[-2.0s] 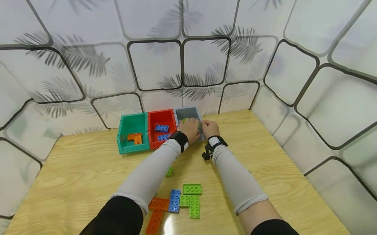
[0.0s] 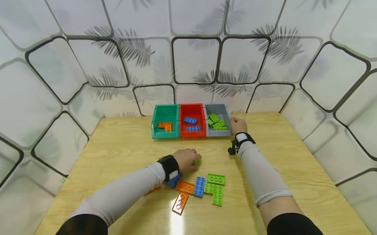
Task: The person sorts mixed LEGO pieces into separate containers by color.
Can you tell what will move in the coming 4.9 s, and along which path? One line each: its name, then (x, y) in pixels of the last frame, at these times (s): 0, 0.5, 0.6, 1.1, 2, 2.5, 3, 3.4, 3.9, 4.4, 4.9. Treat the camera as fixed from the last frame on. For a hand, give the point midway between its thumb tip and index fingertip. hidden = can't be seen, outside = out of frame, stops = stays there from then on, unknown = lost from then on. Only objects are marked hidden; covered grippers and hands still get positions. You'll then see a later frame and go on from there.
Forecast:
left hand: (200, 162) (198, 158) (197, 158) (208, 147) (224, 127) (227, 126) (188, 108) (156, 118) (153, 121) stops
right hand: (231, 117) (231, 117) (231, 117) (231, 117) (229, 119) (229, 119) (231, 118) (231, 118) (231, 118) (232, 115) (213, 170)

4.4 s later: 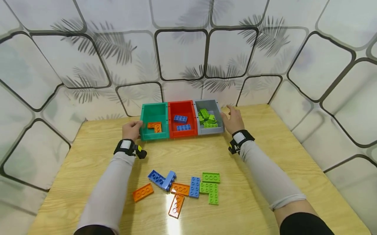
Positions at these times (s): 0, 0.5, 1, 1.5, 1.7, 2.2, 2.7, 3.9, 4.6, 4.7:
flat green LEGO plate: (211, 178) (211, 178) (211, 175) (209, 160) hidden hidden hidden hidden hidden hidden
right hand: (222, 110) (206, 169) (207, 174) (209, 161) (210, 149) (206, 119) (199, 115) (194, 117) (191, 152) (188, 167)

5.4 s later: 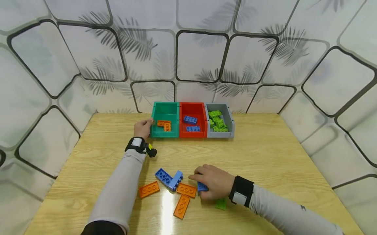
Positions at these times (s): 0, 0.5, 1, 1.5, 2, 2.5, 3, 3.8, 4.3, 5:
flat blue LEGO plate: (202, 185) (198, 164) (190, 143) (183, 123) (191, 124) (191, 124) (191, 124) (191, 124) (191, 124) hidden
right hand: (194, 186) (198, 165) (187, 133) (183, 123) (185, 120) (176, 139) (168, 180) (185, 171) (188, 170) (188, 128)

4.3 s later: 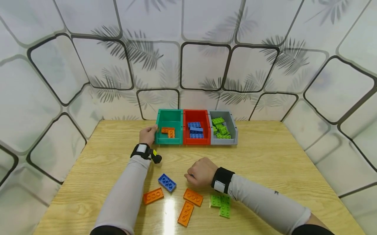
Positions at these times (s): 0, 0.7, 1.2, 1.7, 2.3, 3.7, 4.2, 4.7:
small square green LEGO brick: (216, 201) (216, 201) (216, 201) (216, 201) (216, 201) (220, 191) hidden hidden
right hand: (191, 175) (192, 134) (189, 131) (188, 128) (189, 135) (217, 199) (224, 172) (219, 130)

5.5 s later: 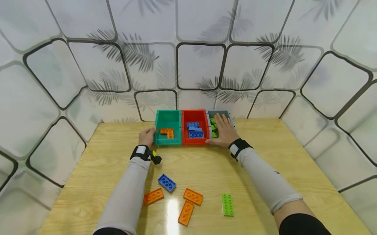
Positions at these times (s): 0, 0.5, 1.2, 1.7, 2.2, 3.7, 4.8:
flat green LEGO plate: (227, 205) (227, 205) (228, 207) (227, 197) hidden hidden hidden
right hand: (210, 128) (212, 155) (217, 209) (218, 198) (218, 195) (218, 144) (209, 125)

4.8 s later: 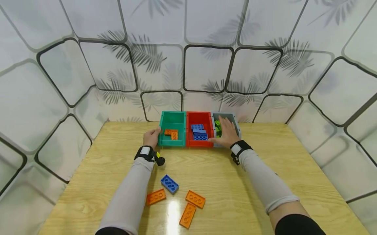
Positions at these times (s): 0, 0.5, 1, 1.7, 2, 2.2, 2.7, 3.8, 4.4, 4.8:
flat orange LEGO plate: (196, 199) (196, 199) (196, 199) (193, 194) (192, 190) (192, 189) hidden hidden (176, 137) (176, 137)
right hand: (214, 127) (209, 137) (189, 187) (189, 193) (189, 189) (188, 190) (188, 178) (163, 136) (192, 127) (232, 123)

